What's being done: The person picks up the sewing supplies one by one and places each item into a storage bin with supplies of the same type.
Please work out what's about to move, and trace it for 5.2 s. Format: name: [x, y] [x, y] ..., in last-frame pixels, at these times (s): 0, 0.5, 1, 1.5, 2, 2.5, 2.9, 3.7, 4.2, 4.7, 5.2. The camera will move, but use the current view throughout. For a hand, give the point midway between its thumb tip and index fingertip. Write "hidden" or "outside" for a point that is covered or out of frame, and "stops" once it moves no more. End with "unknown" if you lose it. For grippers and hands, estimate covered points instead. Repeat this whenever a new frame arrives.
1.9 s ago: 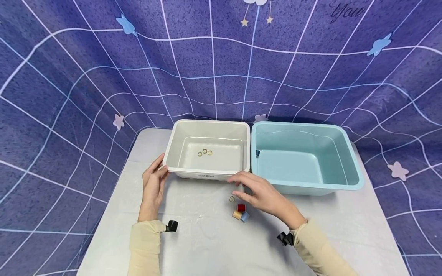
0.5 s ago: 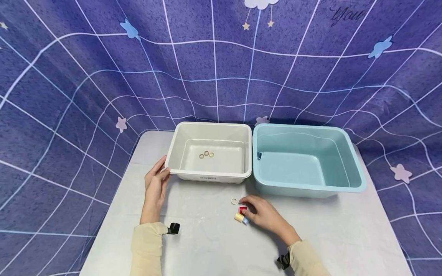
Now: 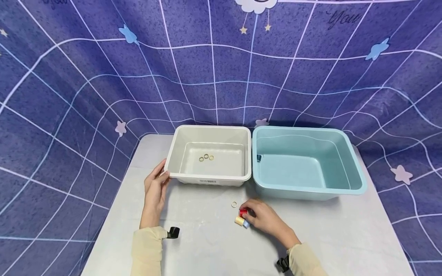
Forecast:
red thread spool: [243, 212] [244, 212] [243, 208] [241, 206] [245, 198] [258, 182] [271, 164] [274, 150] [276, 148] [275, 158] [267, 161]
right hand: [237, 212] [237, 212] [236, 209] [235, 208] [239, 200] [251, 185] [264, 167] [269, 153] [270, 152] [270, 161] [262, 163]

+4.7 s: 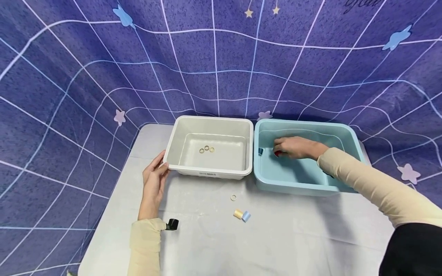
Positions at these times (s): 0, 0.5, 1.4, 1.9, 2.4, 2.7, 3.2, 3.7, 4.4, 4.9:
red thread spool: [278, 153] [269, 157] stops
right hand: [272, 156] [264, 158] [265, 155] [269, 146] [270, 149] [271, 156] [266, 169] [264, 181] [256, 198] [249, 206]

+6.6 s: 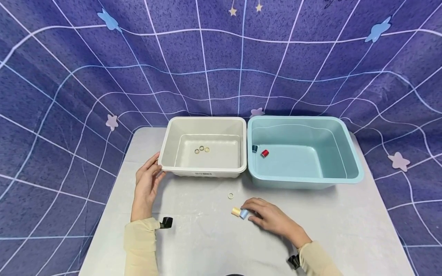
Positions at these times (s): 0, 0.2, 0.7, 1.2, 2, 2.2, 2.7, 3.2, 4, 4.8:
light blue thread spool: [244, 214] [244, 214] [244, 214] [246, 215] [250, 212] [252, 211] [257, 204] [268, 192] [287, 160] [282, 149]
right hand: [240, 213] [239, 213] [239, 214] [241, 215] [245, 212] [246, 211] [252, 205] [263, 193] [282, 163] [277, 152]

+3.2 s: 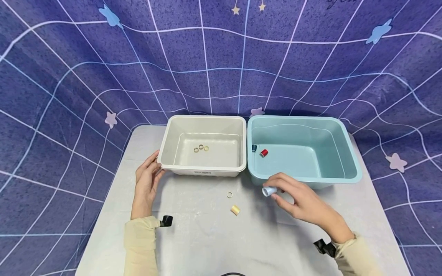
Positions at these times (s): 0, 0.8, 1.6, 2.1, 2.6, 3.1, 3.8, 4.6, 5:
light blue thread spool: [269, 191] [288, 160] [282, 149] [278, 148] [277, 151] stops
right hand: [263, 192] [282, 163] [277, 152] [274, 151] [273, 152] [270, 156] [269, 153] [275, 148] [278, 147]

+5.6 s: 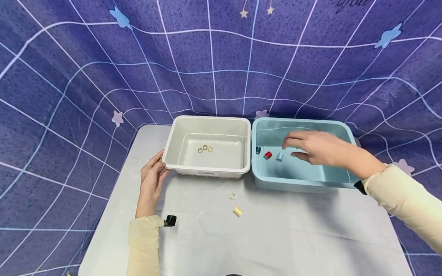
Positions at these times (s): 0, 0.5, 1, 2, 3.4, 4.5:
right hand: [283, 154] [281, 167] [275, 180] [264, 191] [242, 207] [233, 210]

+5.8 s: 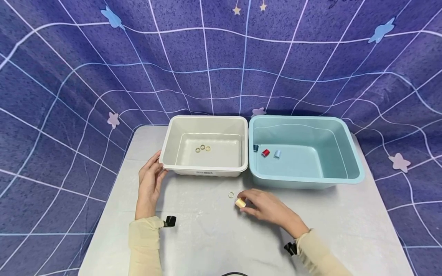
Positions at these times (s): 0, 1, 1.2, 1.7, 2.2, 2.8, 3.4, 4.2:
yellow thread spool: [240, 203] [254, 182] [260, 174] [274, 159] [283, 148] [291, 144] [291, 147] [285, 154]
right hand: [235, 205] [248, 185] [255, 177] [269, 163] [280, 152] [286, 147] [286, 149] [281, 155]

